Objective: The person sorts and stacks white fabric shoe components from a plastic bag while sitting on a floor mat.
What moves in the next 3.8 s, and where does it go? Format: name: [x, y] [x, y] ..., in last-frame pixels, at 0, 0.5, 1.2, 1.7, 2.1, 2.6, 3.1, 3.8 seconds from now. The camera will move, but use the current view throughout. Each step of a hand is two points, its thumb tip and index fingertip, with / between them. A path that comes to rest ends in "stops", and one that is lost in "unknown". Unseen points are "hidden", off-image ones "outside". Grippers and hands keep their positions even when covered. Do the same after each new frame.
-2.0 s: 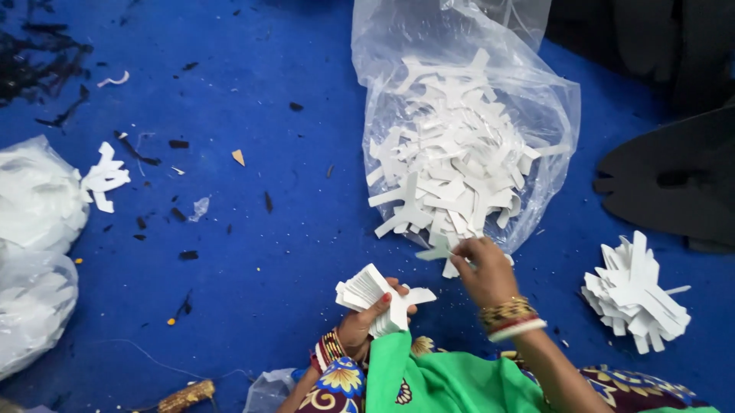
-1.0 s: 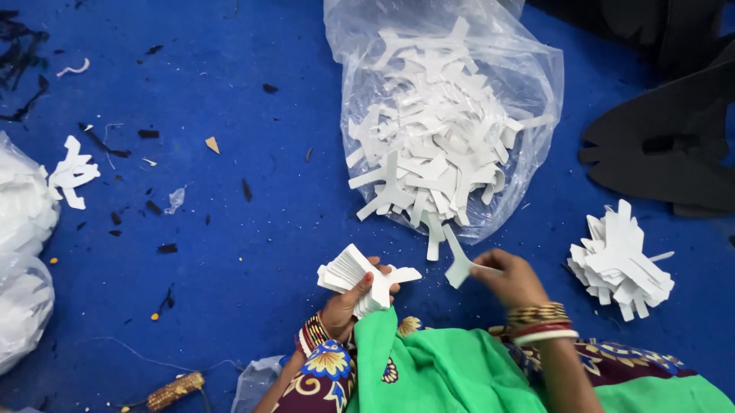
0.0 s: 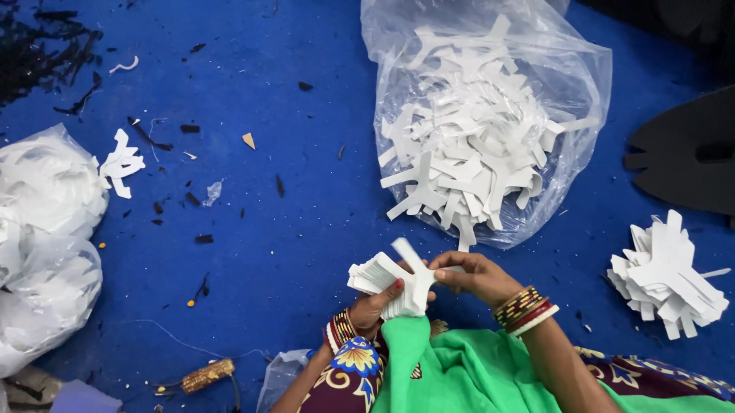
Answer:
stack of white Y-shaped fabric pieces: [388, 285] [393, 285] [393, 278] [393, 273] [393, 271] [392, 275] [398, 271] [387, 271]
white Y-shaped fabric piece: hidden hidden [449, 227] [585, 262] [704, 279] [704, 281] [711, 282] [711, 282]
left hand: [402, 282]/[422, 265] [405, 283]/[415, 271] [404, 274]/[414, 262] [401, 269]/[410, 257] [399, 266]/[411, 256] [397, 269]/[409, 258] [404, 267]/[414, 257] [395, 267]/[405, 255]
right hand: [438, 274]/[430, 273] [436, 251]/[436, 244] [444, 237]/[445, 221] [596, 265]/[586, 253] [714, 289]/outside [614, 266]/[638, 244] [476, 236]/[482, 209] [494, 286]/[467, 253]

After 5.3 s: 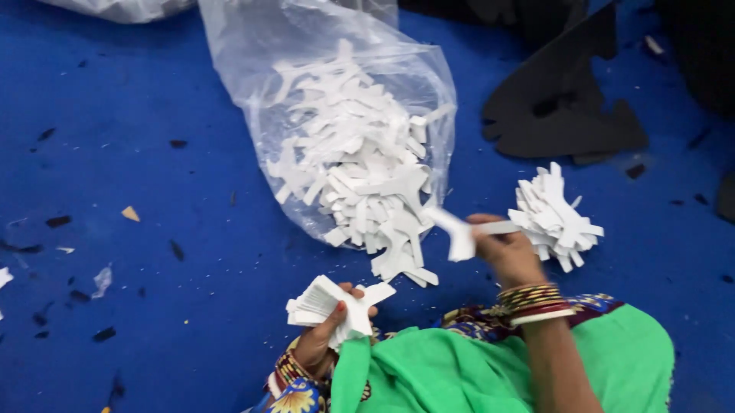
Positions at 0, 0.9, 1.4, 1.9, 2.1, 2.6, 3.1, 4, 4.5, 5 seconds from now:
stack of white Y-shaped fabric pieces: [334, 309] [302, 305] [302, 304] [302, 306] [305, 307] [306, 309] [305, 309] [301, 312] [302, 308] [305, 315]
white Y-shaped fabric piece: [462, 234] [558, 221] stops
white Y-shaped fabric piece: hidden [414, 237] [420, 244] [414, 251] [365, 258] [323, 298] [322, 301] hidden hidden hidden
white Y-shaped fabric piece: hidden hidden hidden hidden hidden [394, 236] [393, 240] [321, 305] [319, 303] hidden
white Y-shaped fabric piece: hidden hidden hidden hidden hidden hidden hidden [388, 261] [387, 260] [328, 308]
left hand: [341, 303]/[351, 286] [301, 298]/[312, 283] [301, 297]/[311, 280] [302, 299]/[311, 282] [306, 301]/[315, 282] [306, 301]/[315, 286] [311, 305]/[316, 287] [310, 305]/[315, 291] [308, 307]/[315, 290] [317, 313]/[322, 291]
right hand: [477, 233]/[473, 221] [404, 248]/[408, 220] [420, 254]/[422, 231] [425, 254]/[418, 232] [375, 266]/[374, 240] [351, 290]/[351, 274] [388, 252]/[407, 253] [344, 305]/[330, 290] [391, 274]/[402, 260] [339, 300]/[331, 296]

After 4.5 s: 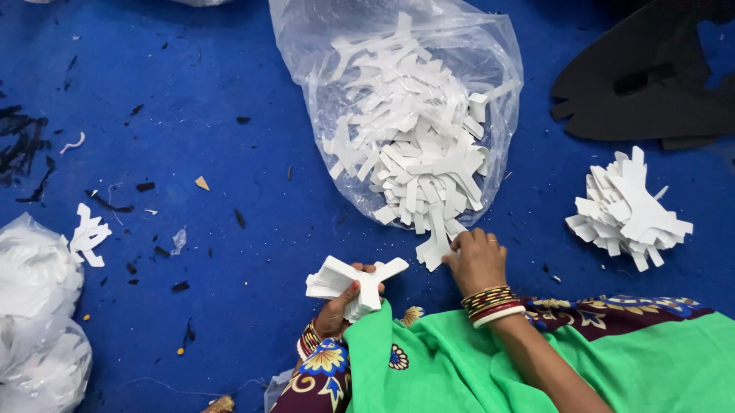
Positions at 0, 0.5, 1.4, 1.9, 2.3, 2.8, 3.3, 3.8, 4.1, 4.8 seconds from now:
white Y-shaped fabric piece: [440, 244] [377, 287] [369, 283] hidden hidden hidden hidden hidden hidden hidden
white Y-shaped fabric piece: hidden [438, 246] [431, 235] [652, 207] [644, 209] [644, 209] [644, 209] [644, 209] [644, 209] hidden
white Y-shaped fabric piece: hidden hidden hidden hidden hidden hidden [449, 223] [454, 218] [448, 204] [601, 184]
right hand: [443, 259]/[456, 246] [388, 280]/[380, 275] [421, 241]/[439, 233] [663, 222]/[707, 218] [535, 206]/[551, 186] [459, 207]/[461, 178] [441, 237]/[453, 205] [472, 218]/[471, 209] [497, 221]/[489, 222] [661, 206]/[660, 194]

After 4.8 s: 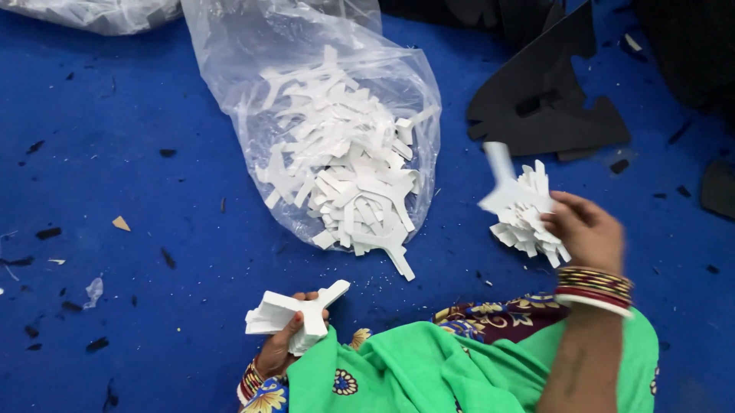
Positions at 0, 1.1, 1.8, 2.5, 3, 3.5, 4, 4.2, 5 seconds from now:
white Y-shaped fabric piece: [509, 193] [537, 207] hidden hidden hidden hidden hidden hidden hidden
white Y-shaped fabric piece: [389, 241] [380, 243] [482, 219] [541, 213] stops
white Y-shaped fabric piece: hidden [390, 192] [390, 192] [390, 189] [382, 232] [322, 301] [313, 310] [313, 306] hidden
right hand: [556, 206]/[554, 196] [393, 238]/[394, 229] [489, 210]/[484, 196] [385, 210]/[380, 187] [393, 230]/[397, 228] [333, 299]/[333, 298] [320, 301]/[325, 296] [345, 262]/[355, 248] [366, 222]/[382, 198]

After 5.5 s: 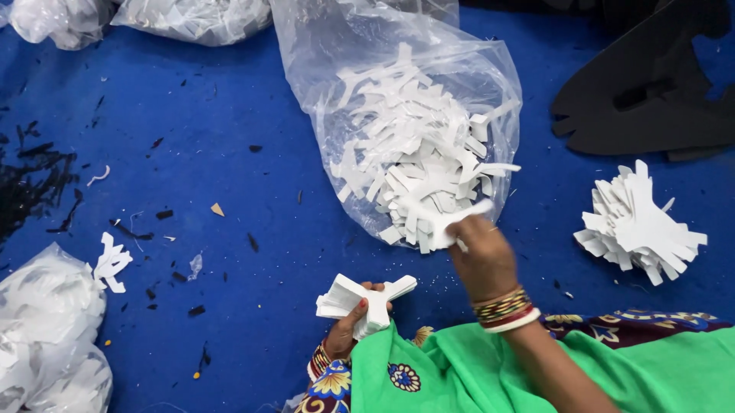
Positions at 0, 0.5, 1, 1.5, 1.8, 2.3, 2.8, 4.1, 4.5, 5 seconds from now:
stack of white Y-shaped fabric pieces: [363, 303] [363, 301] [361, 301] [358, 303] [361, 299] [356, 304] [352, 302] stops
white Y-shaped fabric piece: [441, 224] [441, 246] [638, 208] [632, 213] stops
white Y-shaped fabric piece: [474, 170] [474, 170] [474, 170] [472, 172] [415, 255] [380, 289] [372, 292] [364, 290] hidden hidden
white Y-shaped fabric piece: hidden hidden hidden hidden hidden hidden hidden [453, 240] [451, 237] [470, 248]
left hand: [366, 300]/[374, 285] [365, 299]/[374, 285] [362, 299]/[372, 284] [361, 302]/[369, 287] [363, 297]/[370, 282] [373, 302]/[377, 280] [360, 294]/[364, 284] [358, 295]/[353, 284] [357, 296]/[355, 284] [353, 292]/[353, 280]
right hand: [454, 242]/[453, 231] [446, 257]/[442, 238] [641, 217]/[672, 200] [479, 187]/[479, 164] [403, 255]/[419, 241] [374, 283]/[389, 275] [366, 296]/[385, 288] [449, 280]/[445, 270] [456, 245]/[462, 231] [485, 249]/[488, 244]

